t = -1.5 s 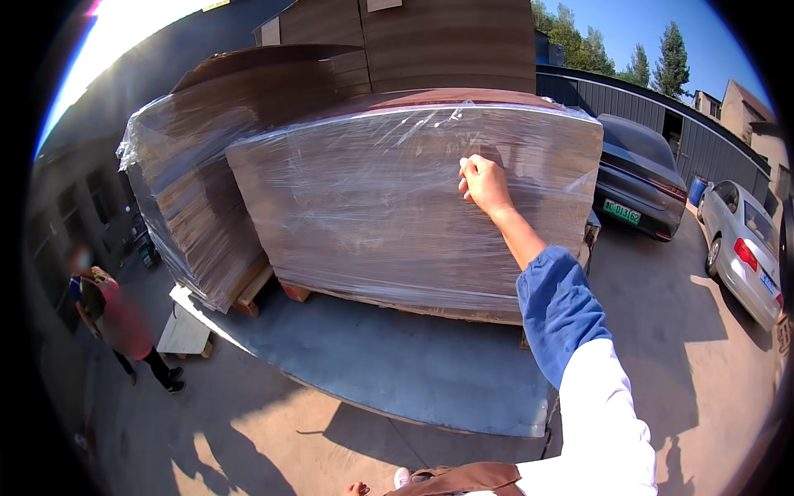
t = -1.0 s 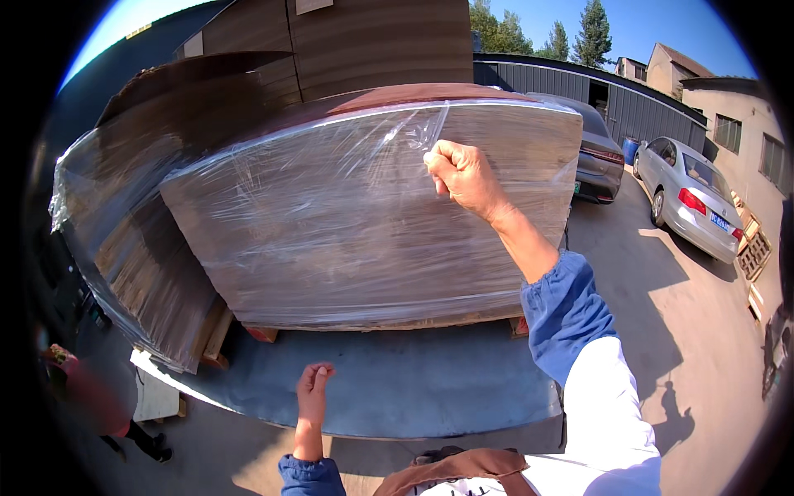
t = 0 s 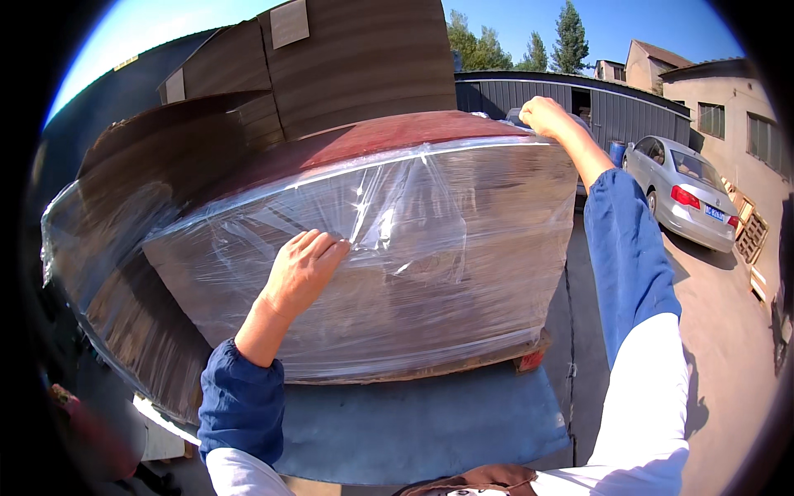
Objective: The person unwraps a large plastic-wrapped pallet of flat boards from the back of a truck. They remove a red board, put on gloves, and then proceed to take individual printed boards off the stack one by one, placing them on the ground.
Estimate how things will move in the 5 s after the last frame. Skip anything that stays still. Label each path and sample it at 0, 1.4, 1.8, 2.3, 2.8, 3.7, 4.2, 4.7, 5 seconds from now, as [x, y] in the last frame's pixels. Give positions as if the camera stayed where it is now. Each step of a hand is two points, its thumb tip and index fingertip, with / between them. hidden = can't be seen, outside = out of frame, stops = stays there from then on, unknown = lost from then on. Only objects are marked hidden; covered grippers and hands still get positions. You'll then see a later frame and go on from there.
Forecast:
large red wooden board: [372, 136] [422, 126] [445, 126] [436, 114] [333, 153] [349, 176] [342, 185] [343, 191] [346, 141]
clear plastic pallet wrap: [372, 248] [395, 259] stops
left hand: [336, 257]/[342, 247] [410, 148]/[406, 135] [427, 153]/[430, 140] [418, 132]/[413, 126] [383, 134]/[380, 132] [301, 200]/[303, 178] [313, 201]/[317, 182] [337, 195]/[316, 184] [363, 122]/[335, 112]
right hand: [519, 118]/[526, 122] [526, 130]/[529, 129] [512, 140]/[518, 133] [502, 122]/[500, 114] [482, 118]/[485, 116] [502, 180]/[498, 181] [531, 178]/[524, 178] [554, 190]/[559, 168] [574, 107]/[584, 92]

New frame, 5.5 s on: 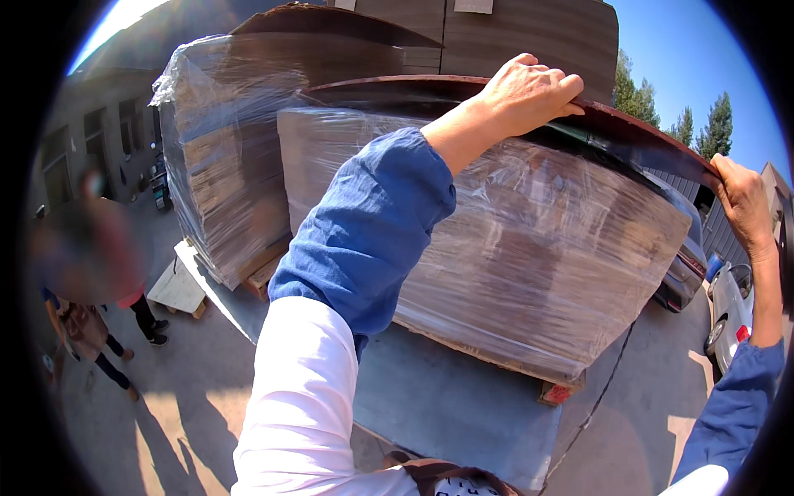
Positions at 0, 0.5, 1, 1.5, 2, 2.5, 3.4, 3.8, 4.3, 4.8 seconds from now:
large red wooden board: [527, 102] [581, 122] [580, 105] [696, 218] [616, 271] [569, 249] [432, 348] [448, 349] [470, 447] outside
left hand: [579, 111]/[562, 91] [606, 125]/[592, 106] [541, 99]/[535, 87] [512, 174]/[533, 142] [415, 293]/[440, 260] [393, 317]/[420, 303] [361, 487]/[381, 472] [378, 488]/[403, 477] [263, 437]/[201, 396] [294, 438]/[242, 314]
right hand: [714, 174]/[721, 164] [722, 192]/[725, 185] [685, 160]/[690, 149] unknown

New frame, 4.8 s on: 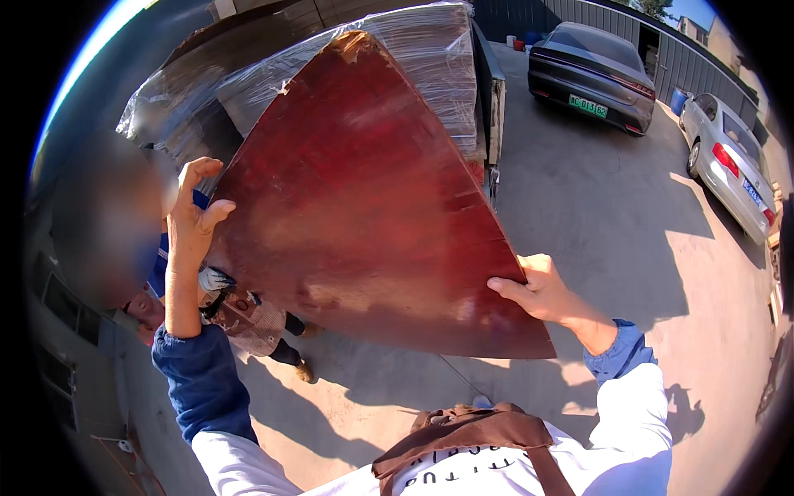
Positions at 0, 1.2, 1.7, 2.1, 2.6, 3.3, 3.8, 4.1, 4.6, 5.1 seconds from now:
large red wooden board: [366, 223] [413, 343] [419, 372] [410, 378] [394, 401] [205, 306] stops
left hand: [240, 205]/[211, 169] [338, 378]/[304, 368] [343, 396]/[317, 395] [327, 409]/[314, 411] [281, 374]/[283, 372] [429, 465]/[435, 457] [458, 449]/[466, 440] [459, 435]/[469, 425] [470, 434]/[475, 425] [449, 384]/[451, 368]
right hand: [491, 283]/[483, 260] [541, 348]/[543, 338] [532, 360]/[534, 351] [493, 361]/[492, 350] [440, 386]/[438, 376] [464, 407]/[466, 407] [530, 411]/[526, 404] [538, 401]/[536, 395] [507, 428]/[505, 425] [498, 374]/[494, 351]

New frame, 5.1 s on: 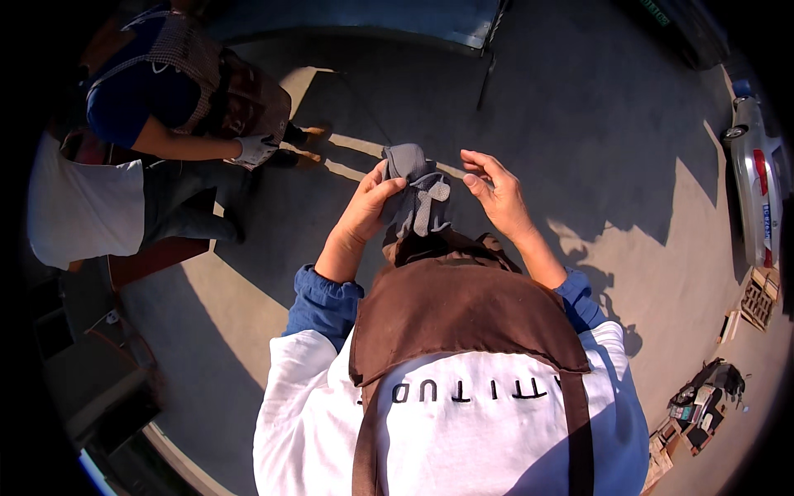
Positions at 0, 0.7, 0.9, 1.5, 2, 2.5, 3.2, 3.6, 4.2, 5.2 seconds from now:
left hand: [403, 179]/[411, 161] [413, 153]/[418, 166] [412, 150]/[420, 157] [405, 166]/[406, 162] [464, 168]/[458, 179] [455, 171]/[447, 175] [474, 201]/[469, 196] [484, 204]/[480, 197] [496, 208]/[491, 202] [486, 203]/[482, 196]
right hand: [461, 181]/[464, 154] [476, 149]/[469, 141] [486, 146]/[480, 137] [504, 141]/[501, 139] [466, 170]/[465, 173] [471, 164]/[471, 162] [485, 160]/[474, 160] [478, 159]/[465, 156] [496, 163]/[484, 154] [462, 85]/[456, 75]

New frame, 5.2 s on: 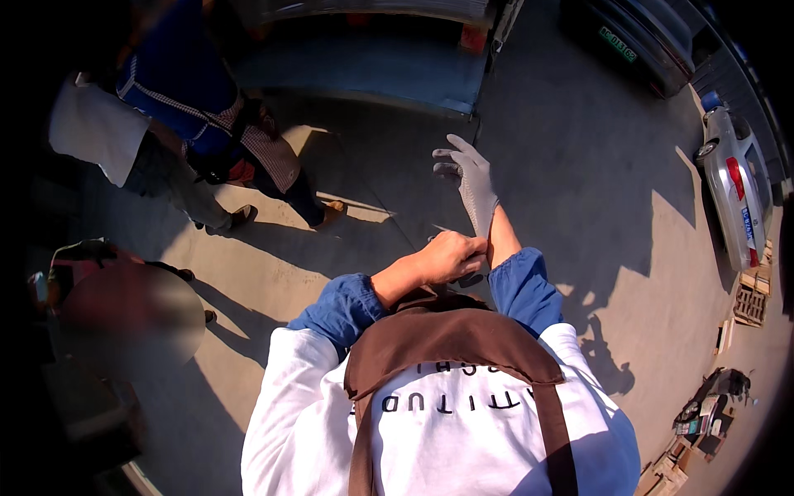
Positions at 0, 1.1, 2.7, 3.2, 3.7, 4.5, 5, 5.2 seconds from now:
left hand: [481, 257]/[476, 251] [409, 185]/[415, 182] [429, 209]/[433, 205] [501, 122]/[512, 122] [489, 15]/[496, 6] unknown
right hand: [457, 147]/[450, 137] [491, 157]/[486, 161] [429, 231]/[429, 227] [486, 178]/[486, 181] [504, 78]/[501, 80] outside unknown

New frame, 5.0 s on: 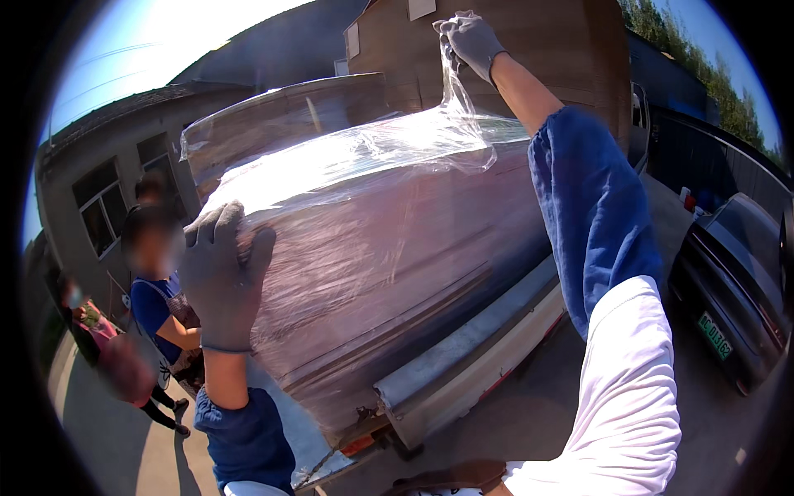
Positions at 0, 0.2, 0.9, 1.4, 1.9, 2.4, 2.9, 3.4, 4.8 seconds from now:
clear plastic pallet wrap: [385, 236] [397, 241] [391, 247] [377, 254] [415, 313] [431, 290] [393, 288] [408, 309] [421, 318]
left hand: [261, 234]/[232, 207] [294, 229]/[264, 200] [266, 229]/[244, 202] [207, 200]/[208, 177] [290, 229]/[294, 217] [273, 208]/[275, 205] [222, 232]/[220, 227] [213, 270]/[218, 279] [288, 294]/[277, 281]
right hand: [436, 28]/[433, 35] [439, 17]/[440, 25] [472, 39]/[466, 44] [489, 43]/[478, 45] [574, 178]/[559, 162] [325, 388]/[354, 334] [312, 381]/[346, 334] [336, 394]/[363, 353] [466, 326]/[441, 304]

